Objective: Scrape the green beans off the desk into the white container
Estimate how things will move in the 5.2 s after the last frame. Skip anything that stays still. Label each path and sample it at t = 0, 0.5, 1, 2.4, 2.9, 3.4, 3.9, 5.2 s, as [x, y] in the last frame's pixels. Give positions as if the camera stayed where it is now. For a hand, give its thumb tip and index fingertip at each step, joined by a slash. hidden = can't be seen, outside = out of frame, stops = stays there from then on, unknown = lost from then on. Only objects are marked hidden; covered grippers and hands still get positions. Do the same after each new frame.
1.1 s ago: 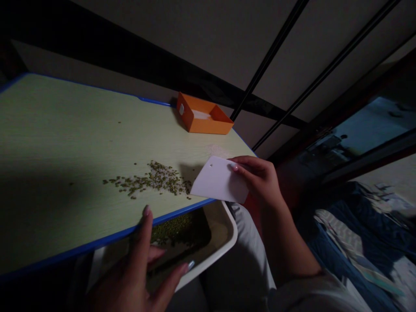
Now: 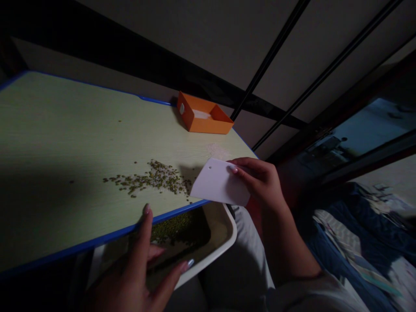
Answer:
white plastic scraper: [220, 182] [220, 183] [218, 181] [218, 179] [215, 177] [216, 182] [214, 183] [213, 187]
right hand: [231, 170]/[229, 167] [230, 170]/[228, 167] [229, 168]/[226, 165] [229, 167]/[226, 165] [228, 166]/[224, 163] [228, 170]/[225, 167] [228, 171]/[223, 167] [228, 178]/[224, 174]

